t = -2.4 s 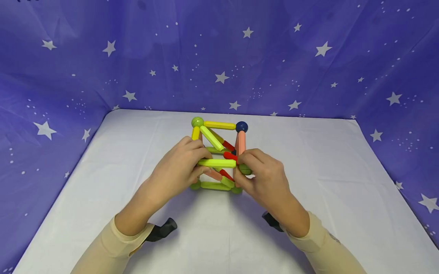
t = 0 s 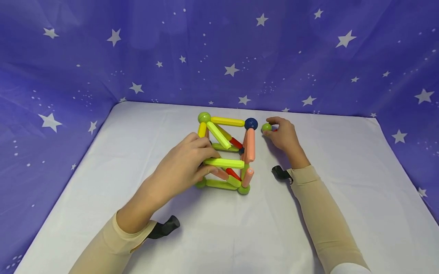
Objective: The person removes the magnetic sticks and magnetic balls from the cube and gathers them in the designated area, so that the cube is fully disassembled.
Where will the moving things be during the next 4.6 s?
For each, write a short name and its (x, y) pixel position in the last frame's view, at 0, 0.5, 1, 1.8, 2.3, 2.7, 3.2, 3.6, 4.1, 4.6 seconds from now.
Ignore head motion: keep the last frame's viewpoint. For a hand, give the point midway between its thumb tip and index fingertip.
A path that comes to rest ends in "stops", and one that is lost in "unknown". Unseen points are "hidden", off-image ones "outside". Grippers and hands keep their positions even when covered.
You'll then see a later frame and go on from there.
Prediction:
long pink magnetic stick: (250, 145) (250, 145) (250, 145) (249, 146) (264, 148) (274, 158) (266, 178) (264, 184) stops
long lime magnetic stick: (225, 163) (225, 163) (225, 163) (225, 163) (225, 163) (225, 163) (225, 163) (225, 163) (220, 172) (246, 176)
left hand: (217, 167) (216, 166) (215, 167) (215, 165) (215, 165) (215, 165) (215, 165) (214, 165) (204, 172) (201, 172)
right hand: (266, 125) (284, 135) (268, 149) (254, 132) (258, 134) (271, 150) (265, 173) (258, 147) (220, 180) (247, 176)

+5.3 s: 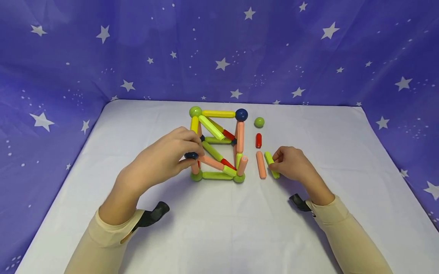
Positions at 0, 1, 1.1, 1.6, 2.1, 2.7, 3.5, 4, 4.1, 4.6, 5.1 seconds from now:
long lime magnetic stick: (272, 164) (260, 166) stops
long pink magnetic stick: (242, 166) (242, 166) (242, 166) (252, 179) (264, 183) (280, 156) (271, 167) hidden hidden hidden (271, 165)
long lime magnetic stick: (211, 127) (211, 127) (211, 127) (211, 127) (211, 127) (211, 127) (211, 127) (211, 127) (210, 127) (226, 139) (280, 156)
right hand: (272, 164) (253, 154) (244, 161) (251, 184) (265, 185) (281, 156) (275, 164) (219, 136) (211, 130) (228, 141) (282, 158)

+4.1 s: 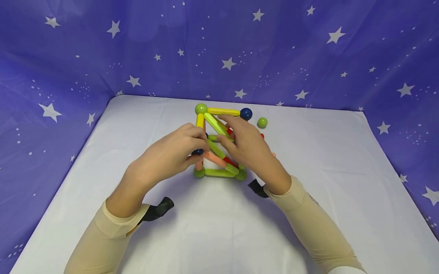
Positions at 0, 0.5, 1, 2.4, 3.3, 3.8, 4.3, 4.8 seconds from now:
long lime magnetic stick: (216, 125) (231, 137) (282, 156) (280, 166) stops
long pink magnetic stick: (215, 159) (215, 159) (215, 159) (214, 157) (278, 144) (291, 165) (286, 166) (282, 164)
right hand: (217, 128) (233, 139) (284, 158) (208, 159) (272, 144) (289, 164) (289, 165) (231, 169)

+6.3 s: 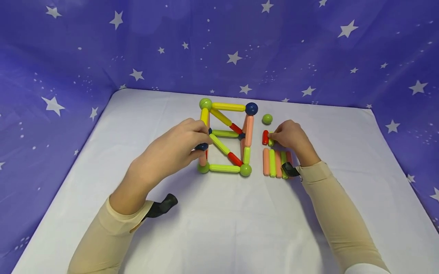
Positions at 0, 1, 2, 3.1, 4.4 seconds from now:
long pink magnetic stick: (249, 131) (249, 131) (248, 132) (290, 143) hidden
right hand: (272, 137) (264, 125) (250, 117) (285, 136) (266, 151)

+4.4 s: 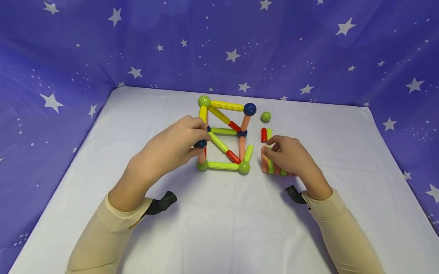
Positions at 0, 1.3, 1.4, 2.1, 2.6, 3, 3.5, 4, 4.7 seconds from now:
short lime magnetic stick: (248, 153) (248, 177) (245, 182) (274, 142) (279, 137) (274, 136) stops
right hand: (264, 148) (247, 180) (244, 185) (272, 138) (276, 129) (274, 131) (270, 114) (241, 107) (242, 108)

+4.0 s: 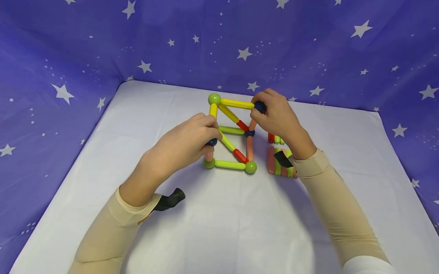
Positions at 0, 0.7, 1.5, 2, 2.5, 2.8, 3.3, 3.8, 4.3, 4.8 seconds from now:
dark blue magnetic ball: (260, 107) (261, 106) (278, 98) (291, 110) (278, 120) (271, 122) (268, 117) (279, 116) (280, 118) hidden
right hand: (252, 107) (253, 107) (271, 97) (286, 109) (289, 116) (274, 117) (266, 114) (278, 113) (280, 114) (261, 109)

